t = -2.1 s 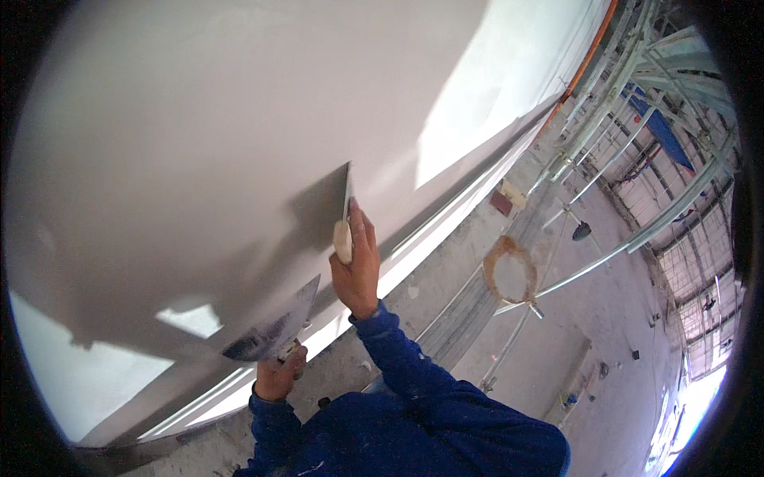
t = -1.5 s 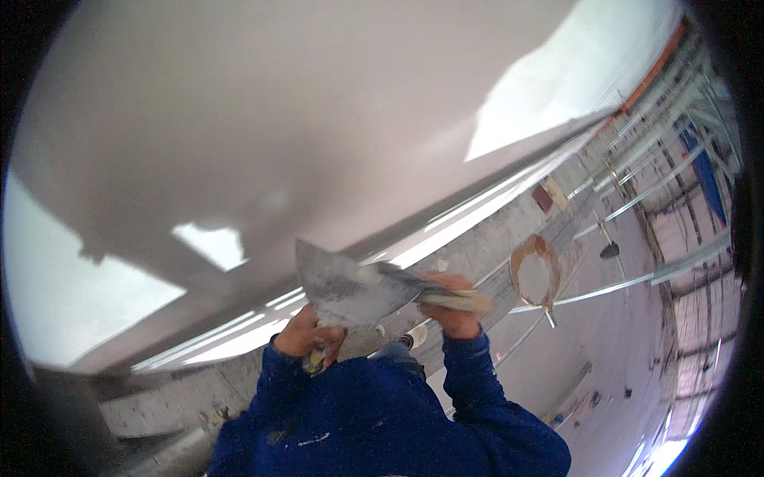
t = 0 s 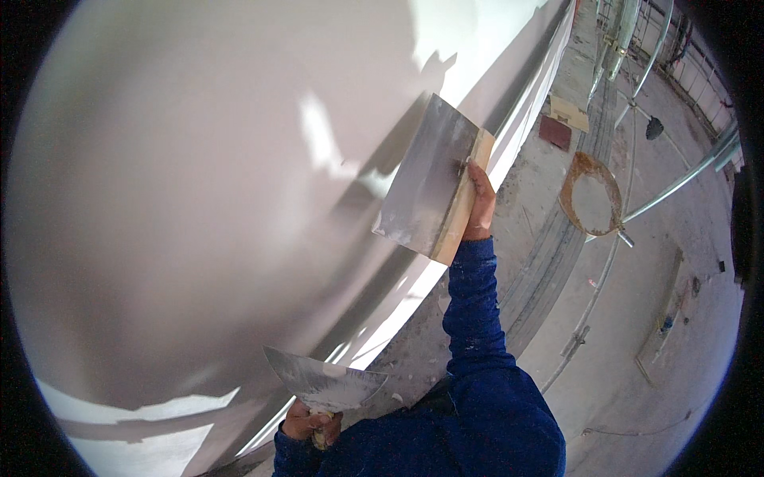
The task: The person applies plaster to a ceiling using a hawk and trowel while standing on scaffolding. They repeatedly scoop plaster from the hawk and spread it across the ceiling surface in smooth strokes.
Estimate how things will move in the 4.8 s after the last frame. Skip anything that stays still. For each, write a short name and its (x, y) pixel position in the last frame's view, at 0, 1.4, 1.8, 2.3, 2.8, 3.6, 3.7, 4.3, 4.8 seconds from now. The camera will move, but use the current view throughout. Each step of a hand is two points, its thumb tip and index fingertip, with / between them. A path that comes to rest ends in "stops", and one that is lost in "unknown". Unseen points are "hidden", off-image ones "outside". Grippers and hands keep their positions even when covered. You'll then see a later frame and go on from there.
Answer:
wide skimming blade with wooden grip: (434, 179) (448, 177) (435, 176) (434, 175) (435, 174) (434, 172) (447, 177) (528, 322) (499, 325)
putty knife with yellow-black handle: (322, 388) (324, 383) (324, 386) (324, 386) (325, 386) (326, 386) (325, 388) (325, 407) (327, 425)
left hand: (326, 420)/(336, 392) (324, 415)/(334, 391) (324, 418)/(334, 389) (327, 418)/(333, 388) (326, 419)/(335, 392) (326, 419)/(336, 392) (323, 418)/(333, 392) (326, 440)/(340, 412) (328, 458)/(341, 427)
right hand: (472, 164)/(459, 162) (484, 163)/(467, 155) (474, 161)/(459, 158) (471, 158)/(459, 158) (471, 158)/(458, 157) (474, 159)/(460, 157) (484, 167)/(468, 162) (548, 318)/(545, 310) (513, 316)/(520, 312)

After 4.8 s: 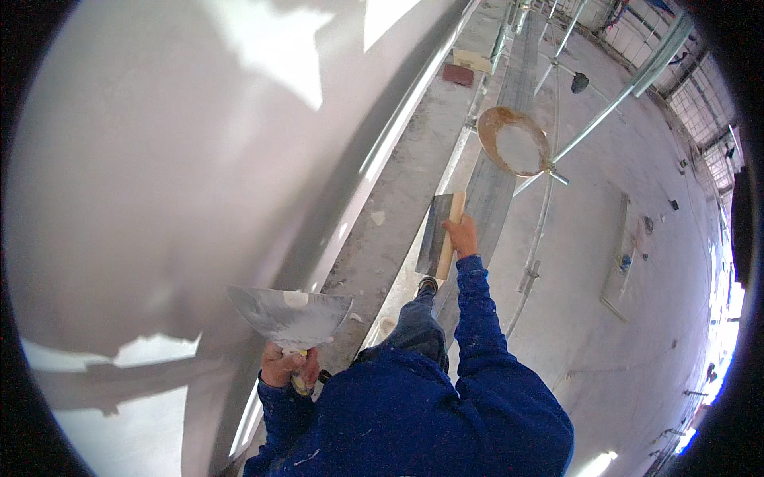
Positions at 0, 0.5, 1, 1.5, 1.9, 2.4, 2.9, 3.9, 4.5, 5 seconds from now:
wide skimming blade with wooden grip: (439, 236) (471, 257) (369, 308) (424, 73) (372, 49) (377, 52) (330, 69) (399, 206) (407, 15) (363, 39)
putty knife with yellow-black handle: (292, 322) (287, 322) (314, 288) (298, 292) (286, 301) (294, 291) (295, 291) (288, 306) (281, 308) (275, 311)
left hand: (300, 358)/(308, 329) (300, 356)/(307, 332) (309, 295)/(311, 277) (301, 312)/(292, 292) (294, 311)/(284, 291) (299, 312)/(291, 293) (301, 313)/(296, 303) (291, 336)/(296, 309) (294, 333)/(292, 318) (286, 338)/(282, 319)
right hand: (449, 224)/(455, 221) (493, 250)/(492, 238) (395, 292)/(383, 285) (428, 89)/(432, 84) (373, 65)/(376, 58) (374, 70)/(378, 58) (335, 95)/(342, 70) (407, 244)/(401, 219) (404, 41)/(412, 26) (362, 70)/(370, 47)

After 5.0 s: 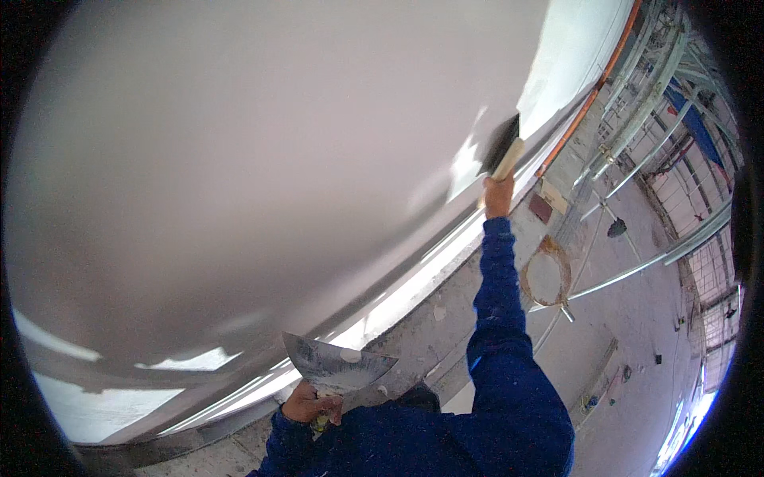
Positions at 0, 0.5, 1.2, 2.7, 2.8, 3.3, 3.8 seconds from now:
wide skimming blade with wooden grip: (503, 153) (349, 254) (473, 359) (604, 297) (610, 287) (626, 286) (630, 269)
putty knife with yellow-black handle: (335, 370) (273, 395) (323, 395) (545, 312) (544, 313) (550, 291) (571, 263)
left hand: (339, 399)/(339, 379) (286, 430)/(281, 398) (329, 436)/(329, 405) (527, 319)/(548, 300) (524, 320)/(547, 299) (535, 302)/(553, 279) (570, 265)/(571, 258)
right hand: (489, 180)/(503, 162) (337, 287)/(359, 251) (471, 384)/(458, 357) (611, 302)/(600, 296) (618, 290)/(608, 286) (636, 291)/(629, 286) (634, 273)/(630, 274)

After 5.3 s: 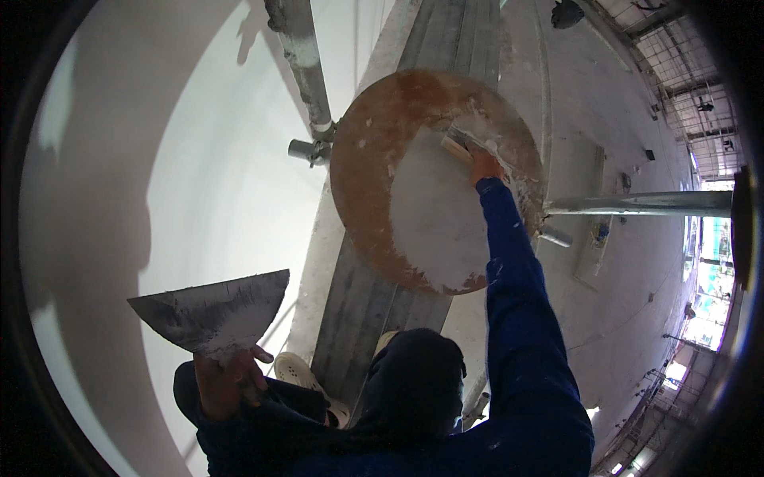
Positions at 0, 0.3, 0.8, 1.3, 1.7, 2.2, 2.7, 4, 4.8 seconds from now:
wide skimming blade with wooden grip: (460, 147) (442, 211) (487, 346) (352, 390) (430, 272) (461, 114) (398, 192) (320, 378) (395, 380)
putty knife with yellow-black handle: (218, 320) (275, 291) (309, 327) (265, 345) (268, 358) (230, 342) (256, 299) (235, 324) (229, 346)
left hand: (244, 346)/(241, 329) (284, 333)/(297, 325) (306, 373)/(327, 354) (284, 392)/(302, 376) (261, 402)/(278, 390) (229, 378)/(252, 376) (267, 344)/(285, 335) (271, 359)/(277, 338) (261, 376)/(260, 362)
right hand: (479, 165)/(471, 143) (464, 217)/(459, 200) (465, 355)/(490, 354) (368, 392)/(339, 399) (447, 285)/(433, 255) (466, 139)/(466, 125) (421, 199)/(418, 189) (355, 390)/(309, 368) (449, 391)/(434, 362)

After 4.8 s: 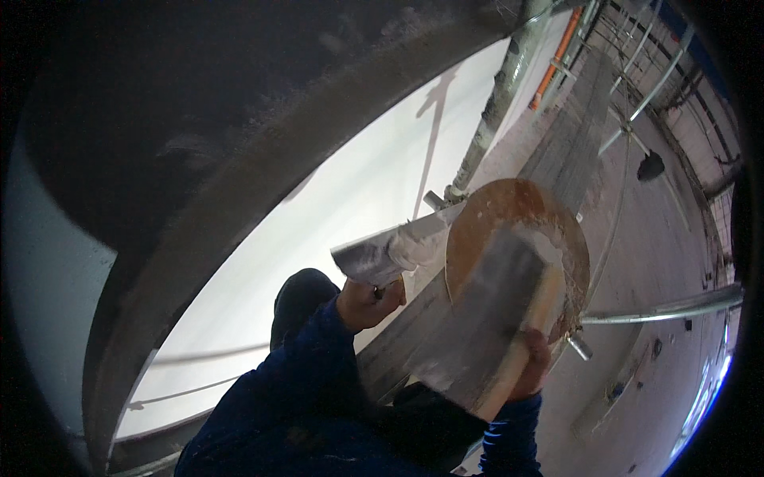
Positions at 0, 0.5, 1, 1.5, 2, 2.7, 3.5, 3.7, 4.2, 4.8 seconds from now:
wide skimming blade with wooden grip: (489, 324) (458, 316) (590, 283) hidden hidden hidden hidden hidden hidden hidden
putty knife with yellow-black handle: (392, 254) (421, 273) (452, 291) hidden hidden hidden hidden hidden hidden hidden
left hand: (395, 288)/(405, 276) (403, 291)/(415, 269) (431, 302)/(447, 281) unknown
right hand: (527, 330)/(515, 322) (468, 324)/(463, 320) (576, 314)/(566, 303) unknown

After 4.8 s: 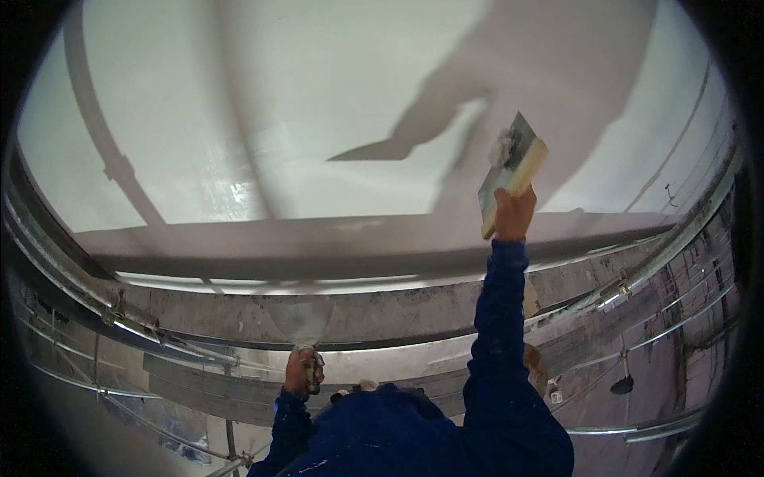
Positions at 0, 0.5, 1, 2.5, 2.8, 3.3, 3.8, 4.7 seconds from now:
wide skimming blade with wooden grip: (512, 171) (497, 113) (354, 91) (480, 175) (499, 105) (304, 120) (168, 189) (441, 236)
putty knife with yellow-black handle: (301, 324) (307, 327) (258, 324) (246, 289) (247, 307) (192, 326) (159, 354) (258, 312)
left hand: (306, 350)/(312, 353) (303, 346)/(316, 355) (261, 346)/(265, 349) (235, 317)/(258, 322) (237, 333)/(256, 341) (189, 351)/(206, 352) (166, 382)/(179, 380) (252, 341)/(266, 344)
right hand: (499, 194)/(507, 172) (480, 138)/(505, 111) (341, 126)/(365, 88) (463, 207)/(482, 180) (483, 126)/(509, 100) (296, 138)/(311, 105) (174, 216)/(168, 182) (438, 266)/(452, 243)

